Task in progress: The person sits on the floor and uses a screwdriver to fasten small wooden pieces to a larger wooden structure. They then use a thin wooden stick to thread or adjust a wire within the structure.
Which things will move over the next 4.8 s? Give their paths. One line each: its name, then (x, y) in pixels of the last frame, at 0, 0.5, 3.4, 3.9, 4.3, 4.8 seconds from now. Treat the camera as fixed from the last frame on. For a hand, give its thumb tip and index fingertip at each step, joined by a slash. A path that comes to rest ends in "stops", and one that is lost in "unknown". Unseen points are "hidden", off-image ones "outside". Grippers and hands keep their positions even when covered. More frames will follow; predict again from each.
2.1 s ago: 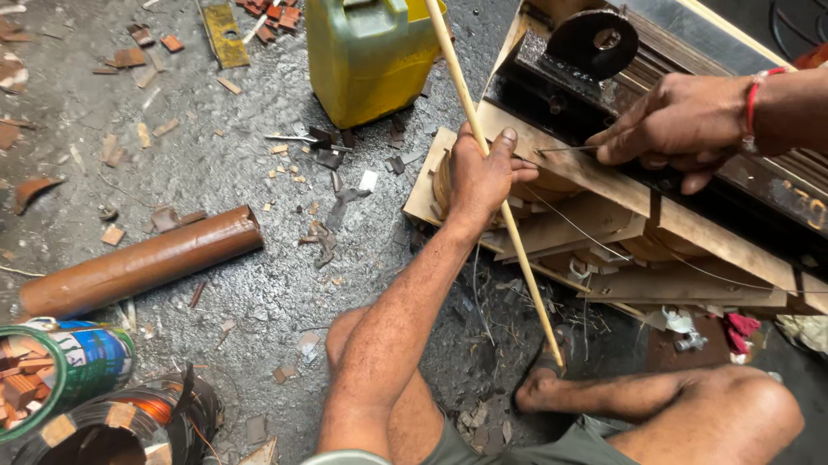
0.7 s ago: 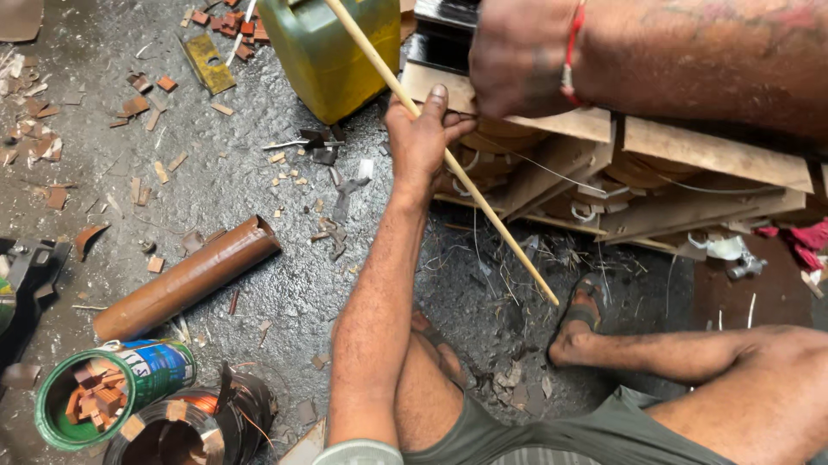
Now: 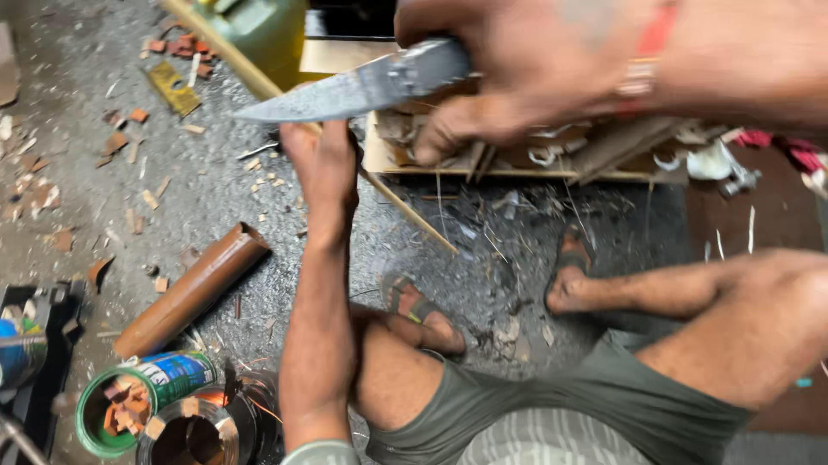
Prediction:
thin wooden stick: (314, 132) (472, 210) (541, 136) (552, 121) (564, 106) (562, 106)
metal knife: (395, 78) (686, 120) hidden hidden hidden hidden
left hand: (339, 96)/(336, 99) (505, 232)/(503, 211) (507, 178)/(500, 173) (506, 178)/(499, 173) (506, 178)/(500, 172) (506, 177)/(492, 172)
right hand: (451, 121)/(439, 51) (661, 120)/(673, 117) unknown

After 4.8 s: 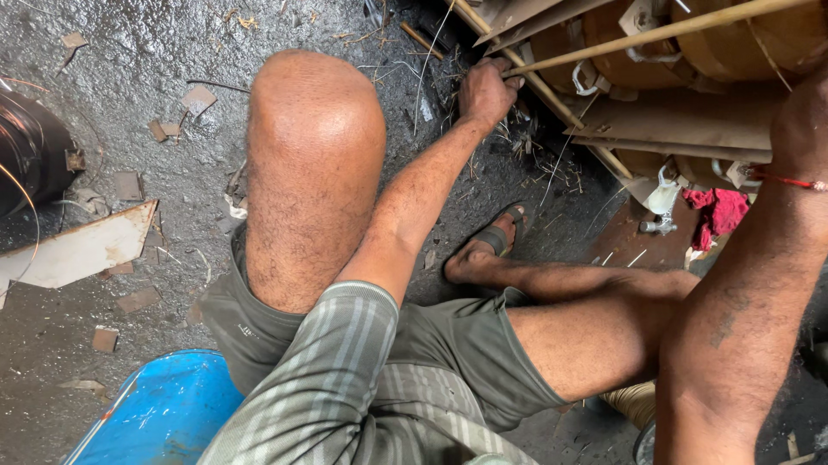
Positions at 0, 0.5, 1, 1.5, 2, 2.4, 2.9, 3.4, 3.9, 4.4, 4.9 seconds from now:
thin wooden stick: (660, 34) (673, 29) (677, 27) (676, 24) (714, 13) outside outside outside outside (711, 4) (702, 21)
metal knife: hidden hidden hidden hidden outside outside outside (803, 34) outside outside outside
left hand: (528, 74)/(517, 54) (530, 70)/(522, 58) (527, 74)/(518, 58) (502, 98)/(488, 78) (501, 108)/(503, 92) (607, 112)/(615, 99) outside outside outside (705, 5)/(705, 12) (700, 19)/(696, 28)
right hand: outside/(797, 41) outside/(827, 38) outside outside outside outside outside (805, 14)/(797, 21) outside outside (823, 98)/outside

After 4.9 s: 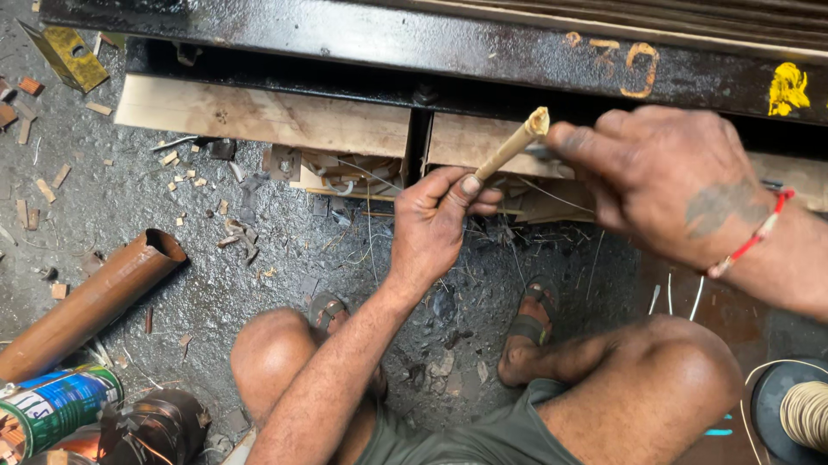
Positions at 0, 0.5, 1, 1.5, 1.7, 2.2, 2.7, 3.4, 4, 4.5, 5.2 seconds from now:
thin wooden stick: (481, 174) (485, 183) (487, 185) (495, 183) (497, 182) (498, 180) (466, 195) (484, 182) (495, 187) (504, 182) (492, 189)
metal knife: (550, 154) (544, 154) (538, 155) (533, 155) (532, 154) (624, 133) (774, 98) (562, 149) (576, 148) (571, 157) (738, 61)
left hand: (474, 180)/(486, 174) (475, 189)/(487, 186) (477, 192)/(489, 189) (485, 190)/(497, 187) (487, 189)/(500, 187) (491, 187)/(500, 183) (502, 184)/(492, 197) (502, 166)/(514, 180) (511, 167)/(520, 187) (518, 154)/(525, 172) (509, 164)/(522, 175)
right hand: (583, 186)/(551, 131) (565, 191)/(575, 171) (568, 190)/(549, 147) (582, 179)/(550, 137) (581, 177)/(548, 137) (571, 175)/(552, 139) (582, 159)/(558, 109) (573, 154)/(590, 148) (570, 155)/(589, 159) (570, 145)/(589, 106) (601, 153)/(649, 125)

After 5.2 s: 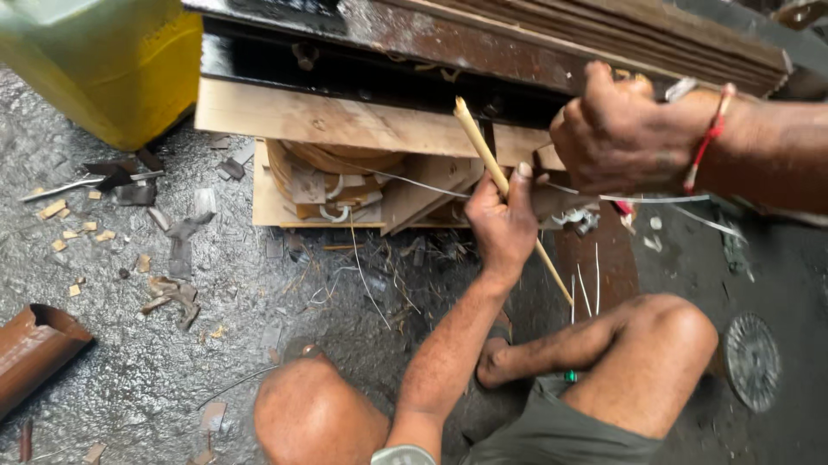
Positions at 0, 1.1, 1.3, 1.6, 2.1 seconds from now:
metal knife: (675, 90) (584, 151) (566, 154) (605, 71) (601, 144)
right hand: (590, 155)/(618, 135) (595, 158)/(589, 160) (612, 154)/(614, 124) (579, 105)/(628, 125) (629, 154)/(618, 134)

